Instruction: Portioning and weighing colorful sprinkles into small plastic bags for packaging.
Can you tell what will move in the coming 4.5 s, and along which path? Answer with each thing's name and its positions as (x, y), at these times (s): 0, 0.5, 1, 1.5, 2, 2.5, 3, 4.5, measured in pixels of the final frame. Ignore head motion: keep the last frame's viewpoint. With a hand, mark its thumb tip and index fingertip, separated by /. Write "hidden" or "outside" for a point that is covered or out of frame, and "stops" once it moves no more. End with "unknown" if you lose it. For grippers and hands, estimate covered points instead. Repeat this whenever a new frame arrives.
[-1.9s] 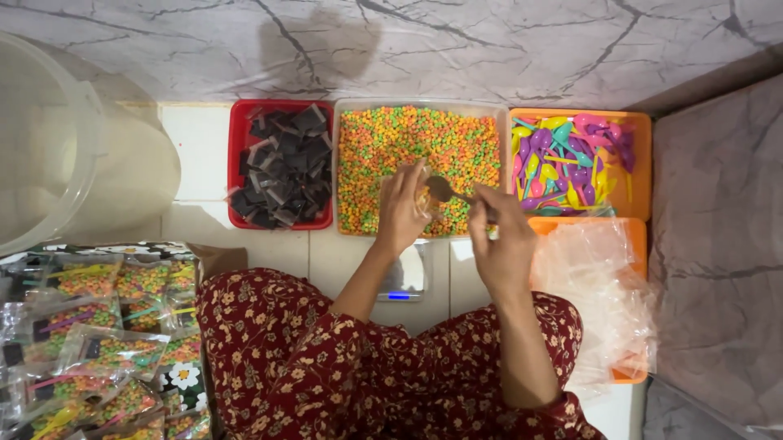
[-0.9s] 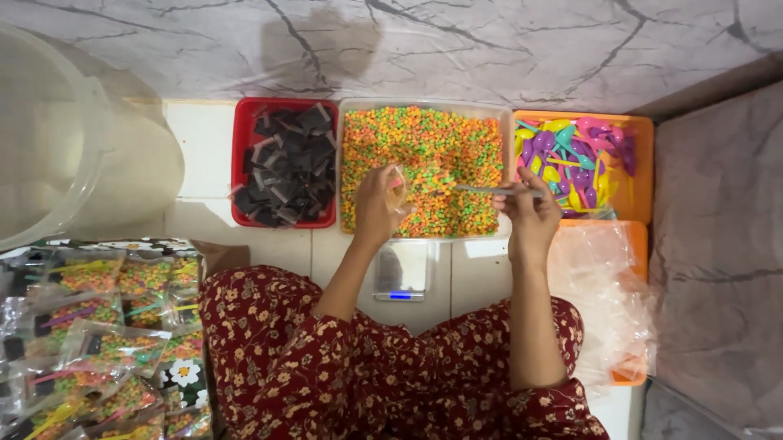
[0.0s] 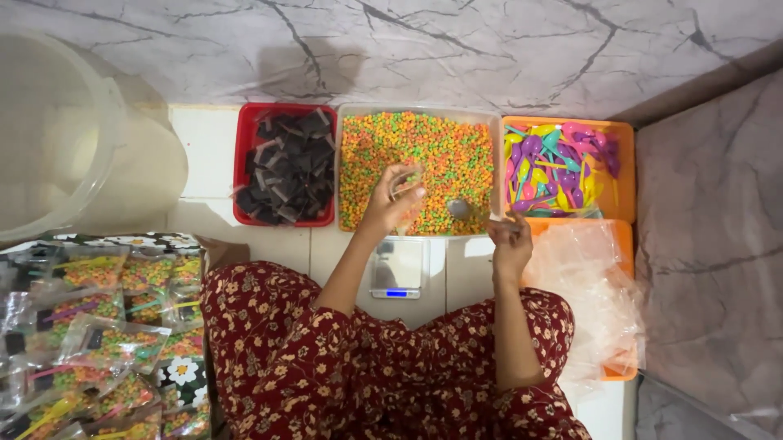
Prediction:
clear bag with sprinkles and pink spoon: (407, 196) (410, 218) (402, 263) (416, 266) (410, 268) (410, 268) (410, 268) (301, 212)
left hand: (426, 193)/(415, 171) (398, 196)/(409, 171) (397, 253)/(404, 206) (331, 262)/(327, 246) (343, 272)/(345, 265) (359, 278)/(351, 283) (359, 278)/(353, 283) (271, 172)/(260, 166)
right hand: (502, 226)/(514, 211) (412, 221)/(431, 179) (412, 260)/(412, 228) (447, 258)/(450, 258) (453, 264)/(469, 251) (458, 261)/(467, 250) (455, 260)/(464, 249) (322, 217)/(316, 211)

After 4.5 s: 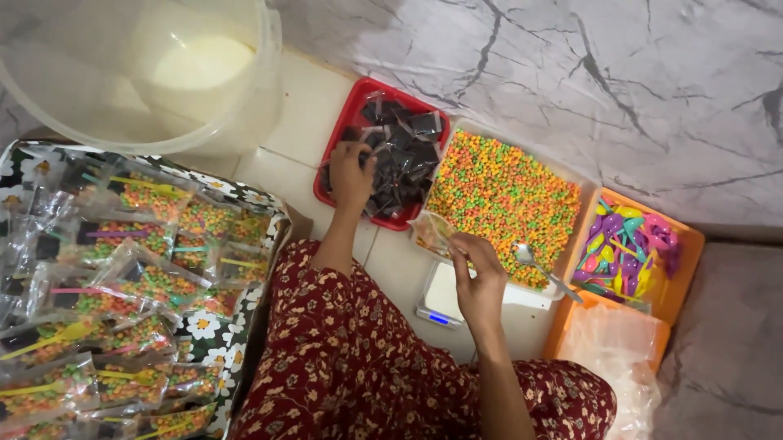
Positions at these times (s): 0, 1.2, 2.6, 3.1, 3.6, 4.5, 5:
clear bag with sprinkles and pink spoon: (437, 236) (503, 356) (503, 387) (506, 401) (505, 401) (488, 389) (499, 417)
small dark sachet: hidden (518, 369) (509, 395) (514, 410) hidden hidden (522, 438)
left hand: (377, 161)/(370, 151) (504, 353)/(506, 352) (504, 409)/(520, 366) (493, 396)/(523, 370) (502, 400)/(528, 368) (502, 424)/(512, 383) (524, 434)/(527, 421)
right hand: (452, 247)/(450, 240) (523, 371)/(518, 370) (542, 413)/(542, 418) (543, 430)/(545, 425) (547, 430)/(538, 425) (521, 432)/(508, 414) (528, 438)/(551, 420)

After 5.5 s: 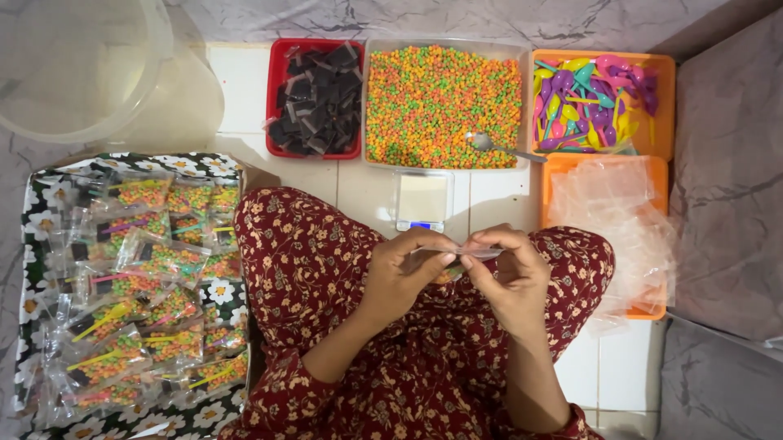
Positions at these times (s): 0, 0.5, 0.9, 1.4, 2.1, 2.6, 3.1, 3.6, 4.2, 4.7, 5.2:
clear bag with sprinkles and pink spoon: (451, 262) (461, 267) (421, 241) (283, 247) (165, 303) (137, 204) stops
small dark sachet: (437, 251) (424, 244) (413, 238) (225, 265) (98, 329) hidden hidden hidden hidden hidden hidden
small clear plastic bag: hidden hidden hidden hidden hidden hidden hidden hidden hidden (654, 166) (711, 194)
left hand: (453, 260)/(454, 250) (461, 262)/(458, 258) (409, 231)/(411, 218) (211, 262)/(198, 246) (77, 341)/(62, 340) (50, 261)/(21, 274) (328, 204)/(310, 188) (399, 210)/(390, 212) (398, 207)/(390, 215) (403, 210)/(403, 195) (407, 211)/(409, 195)
right hand: (459, 258)/(474, 238) (458, 259)/(481, 246) (507, 206)/(518, 185) (491, 205)/(491, 195) (503, 203)/(504, 194) (500, 213)/(499, 204) (496, 219)/(496, 210) (503, 210)/(504, 200) (692, 212)/(696, 202) (631, 189)/(691, 162) (706, 193)/(711, 192)

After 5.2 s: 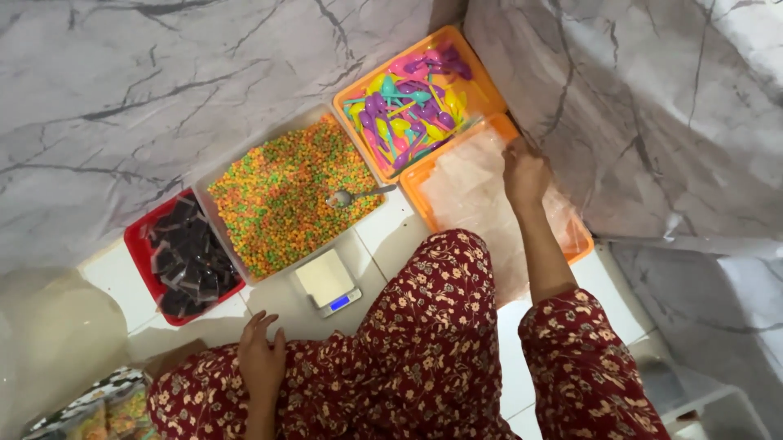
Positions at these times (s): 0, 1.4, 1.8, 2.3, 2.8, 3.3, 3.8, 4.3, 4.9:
small clear plastic bag: (514, 153) (313, 380) (315, 372) (312, 362) (319, 363) (356, 280) (363, 247) (364, 241) (336, 292)
purple plastic spoon: hidden hidden hidden hidden hidden hidden hidden (424, 153) (326, 297)
left hand: (281, 334)/(275, 318) (333, 365)/(303, 333) (325, 353)/(313, 331) (301, 384)/(282, 333) (350, 390)/(344, 330) (383, 292)/(356, 251) (388, 260)/(366, 220) (386, 256)/(364, 214) (356, 311)/(335, 263)
right hand: (510, 154)/(513, 151) (325, 370)/(312, 376) (318, 384)/(318, 380) (329, 375)/(335, 376) (335, 378)/(339, 379) (424, 166)/(419, 167) (391, 146)/(390, 128) (430, 154)/(428, 149) (345, 265)/(340, 271)

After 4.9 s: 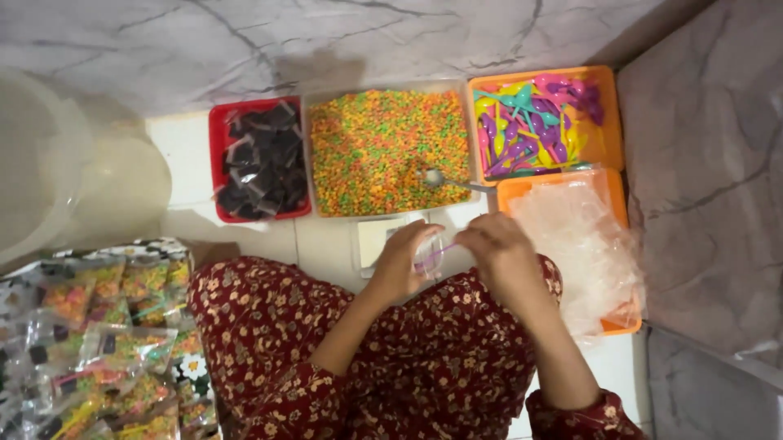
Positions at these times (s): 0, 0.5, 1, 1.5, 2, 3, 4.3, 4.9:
metal spoon: (459, 183) (459, 183) (454, 180) (434, 181) (426, 149) (425, 171) (422, 148) (458, 171)
small clear plastic bag: (428, 255) (389, 259) (353, 248) (362, 226) (369, 177) (351, 200) (361, 173) (372, 171)
purple plastic spoon: (434, 255) (381, 267) hidden hidden hidden hidden hidden hidden
left hand: (438, 280)/(442, 229) (405, 273)/(396, 234) (370, 260)/(352, 228) (378, 239)/(361, 197) (384, 196)/(362, 151) (371, 213)/(343, 174) (377, 191)/(352, 148) (378, 170)/(369, 152)
right hand: (467, 236)/(458, 239) (469, 204)/(461, 201) (480, 190)/(484, 182) (445, 172)/(440, 171) (449, 129)/(454, 113) (444, 163)/(452, 152) (447, 130)/(456, 116) (476, 169)/(499, 150)

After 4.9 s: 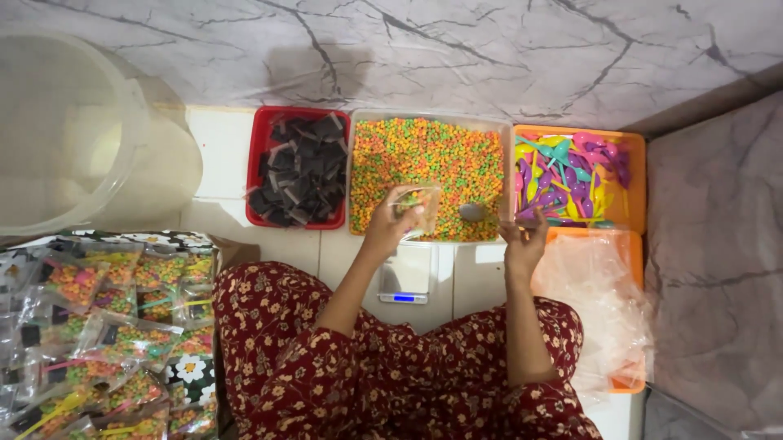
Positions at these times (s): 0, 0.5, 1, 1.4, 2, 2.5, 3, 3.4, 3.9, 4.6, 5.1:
small clear plastic bag: (417, 210) (417, 255) (426, 273) (415, 280) (415, 280) (415, 280) (415, 270) (403, 283) (376, 247) (300, 235) (310, 245)
purple plastic spoon: hidden hidden (425, 271) (415, 281) (415, 281) (415, 281) (413, 267) (401, 283) hidden hidden hidden
left hand: (424, 211)/(416, 190) (405, 236)/(421, 208) (351, 268)/(343, 247) (356, 282)/(355, 269) (365, 295)/(361, 294) (365, 277)/(359, 266) (335, 236)/(331, 225) (418, 311)/(403, 243) (308, 211)/(296, 198) (289, 206)/(277, 207) (285, 202)/(278, 204)
right hand: (515, 221)/(541, 207) (420, 257)/(425, 216) (454, 274)/(458, 271) (451, 277)/(460, 266) (465, 279)/(471, 270) (455, 271)/(468, 261) (452, 266)/(465, 261) (420, 285)/(419, 279) (419, 255)/(420, 251) (351, 240)/(350, 237) (360, 243)/(353, 244)

